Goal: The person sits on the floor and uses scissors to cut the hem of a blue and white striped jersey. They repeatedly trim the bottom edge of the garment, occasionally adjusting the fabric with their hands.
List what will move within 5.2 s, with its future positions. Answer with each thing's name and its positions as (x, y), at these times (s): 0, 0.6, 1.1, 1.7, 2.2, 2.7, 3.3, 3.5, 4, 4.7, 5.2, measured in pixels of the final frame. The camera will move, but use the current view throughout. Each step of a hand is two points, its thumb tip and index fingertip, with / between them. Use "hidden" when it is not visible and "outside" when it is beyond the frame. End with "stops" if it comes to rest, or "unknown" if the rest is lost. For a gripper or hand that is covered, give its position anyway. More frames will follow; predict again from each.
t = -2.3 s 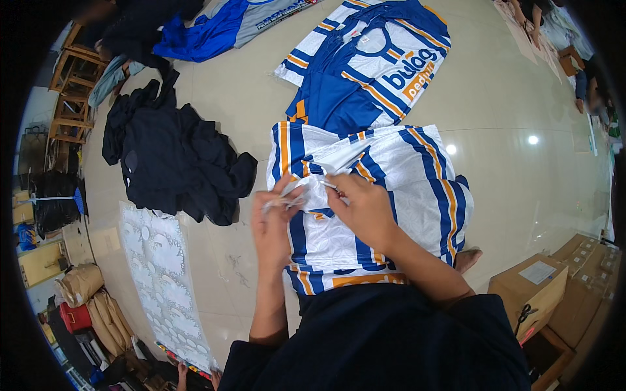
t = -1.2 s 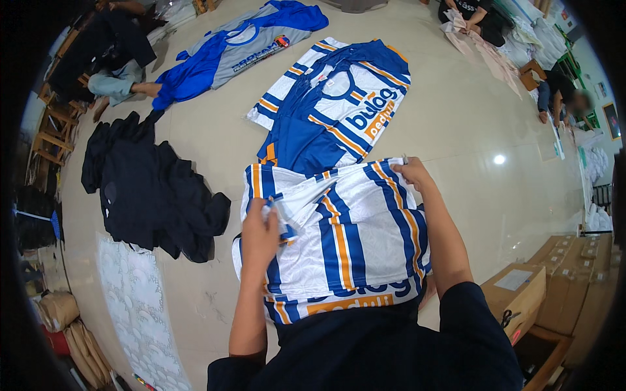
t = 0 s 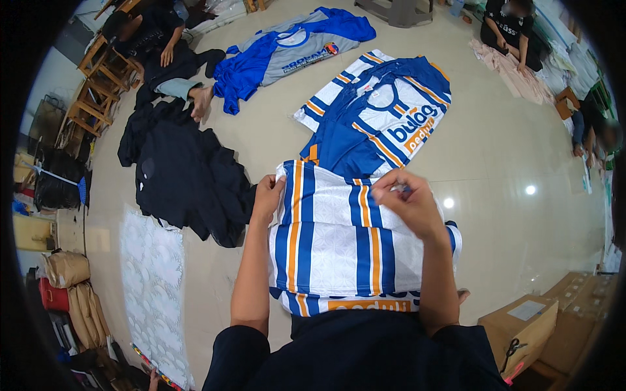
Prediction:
white, blue and orange striped jersey: (354, 237) (367, 249) (365, 251) (368, 246) (369, 243) (368, 243) (366, 242) stops
small red thread snips: (397, 190) (331, 208) (334, 210) (338, 212) (331, 220) (330, 218) (329, 216) (330, 212) (330, 201) stops
left hand: (285, 177)/(284, 180) (304, 218)/(299, 208) (306, 217)/(303, 214) (295, 212)/(298, 215) (295, 214)/(294, 212) (310, 223)/(293, 205) (325, 234)/(299, 211) (323, 228)/(303, 208) (303, 227)/(304, 212) (312, 230)/(310, 218) (309, 227)/(308, 222)
right hand: (377, 194)/(377, 191) (315, 215)/(311, 210) (319, 216)/(315, 219) (320, 215)/(317, 210) (320, 220)/(323, 215) (317, 224)/(317, 209) (316, 218)/(319, 215) (319, 221)/(323, 214) (317, 208)/(316, 200) (317, 204)/(314, 198) (312, 205)/(312, 199)

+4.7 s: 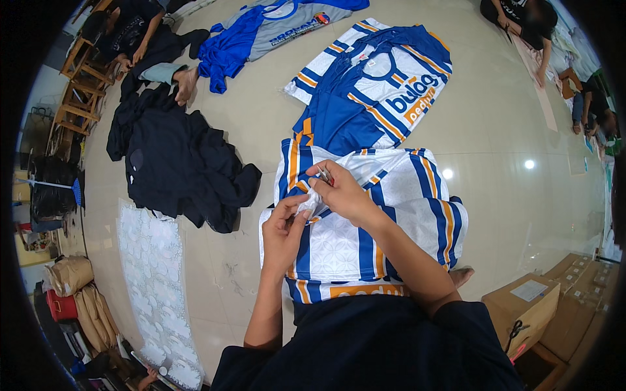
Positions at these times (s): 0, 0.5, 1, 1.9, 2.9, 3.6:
small red thread snips: (326, 176) (322, 179) (319, 193) (312, 222) (311, 215) (335, 199)
left hand: (308, 212)/(306, 199) (305, 209)/(304, 203) (285, 199)/(289, 200) (285, 202)/(290, 203) (291, 202)/(293, 208) (280, 199)/(284, 200)
right hand: (313, 183)/(310, 176) (308, 184)/(307, 177) (309, 207)/(316, 201) (305, 208)/(300, 221) (306, 201)/(304, 216) (306, 213)/(320, 193)

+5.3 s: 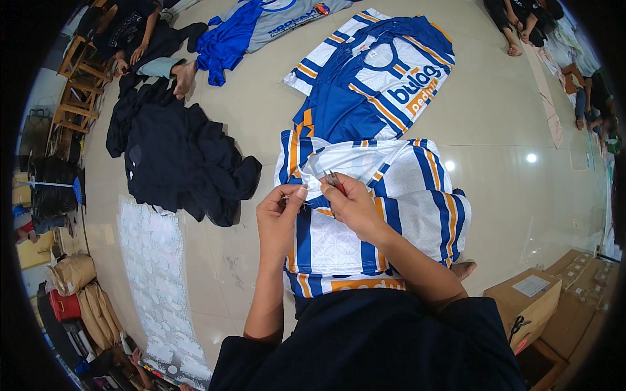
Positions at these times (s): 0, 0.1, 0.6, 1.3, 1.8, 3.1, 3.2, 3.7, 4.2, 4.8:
small red thread snips: (333, 180) (333, 180) (341, 173) (328, 203) (326, 202) (323, 207) stops
left hand: (303, 190)/(304, 191) (297, 188)/(301, 190) (293, 187)/(299, 190) (303, 193)/(306, 196) (306, 196)/(308, 200) (296, 197)/(298, 201) (293, 196)/(295, 201) (302, 201)/(304, 204) (302, 202)/(304, 204) (303, 207)/(305, 209)
right hand: (324, 186)/(317, 190) (324, 187)/(318, 190) (339, 176)/(330, 180) (325, 186)/(316, 203) (323, 187)/(318, 203) (319, 191)/(312, 207) stops

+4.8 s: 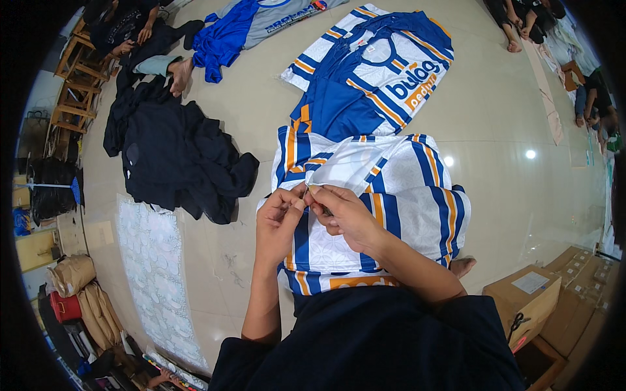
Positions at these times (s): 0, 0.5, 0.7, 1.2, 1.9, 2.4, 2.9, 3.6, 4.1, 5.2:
small red thread snips: (319, 205) (337, 204) (369, 163) (342, 170) (335, 179) (335, 180) (337, 183) (335, 183) (333, 193) (330, 192)
left hand: (300, 204)/(302, 206) (253, 200)/(260, 205) (222, 229)/(226, 233) (236, 226)/(231, 221) (302, 179)/(305, 182) (298, 183)/(298, 180) (294, 186)/(302, 181) (300, 197)/(304, 186) (298, 205)/(297, 184) (296, 188)/(301, 190)
right hand: (313, 188)/(307, 203) (328, 181)/(318, 198) (342, 161)/(349, 156) (326, 172)/(327, 179) (321, 178)/(319, 190) (321, 181)/(315, 187) (326, 189)/(316, 170) (318, 193)/(323, 174) (314, 199)/(318, 187) (312, 195)/(317, 191)

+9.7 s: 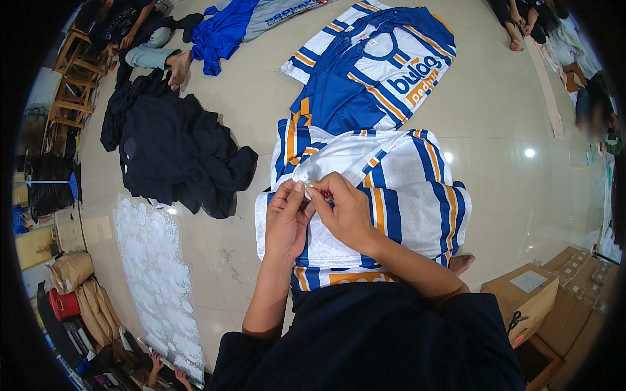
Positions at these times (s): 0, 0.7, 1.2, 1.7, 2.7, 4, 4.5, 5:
small red thread snips: (326, 196) hidden hidden (336, 172) (327, 179) (315, 184) (331, 177) (345, 170)
left hand: (295, 185)/(301, 180) (302, 188)/(306, 186) (236, 208)/(242, 207) (241, 199)/(243, 197) (299, 178)/(298, 172) (295, 177)/(297, 182) (208, 217)/(215, 217) (272, 200)/(273, 203)
right hand: (313, 192)/(321, 188) (313, 193)/(318, 189) (310, 200)/(315, 190) (321, 173)/(328, 168) (314, 185)/(320, 174) (310, 186)/(312, 179) (357, 144)/(360, 144) (327, 177)/(331, 176)

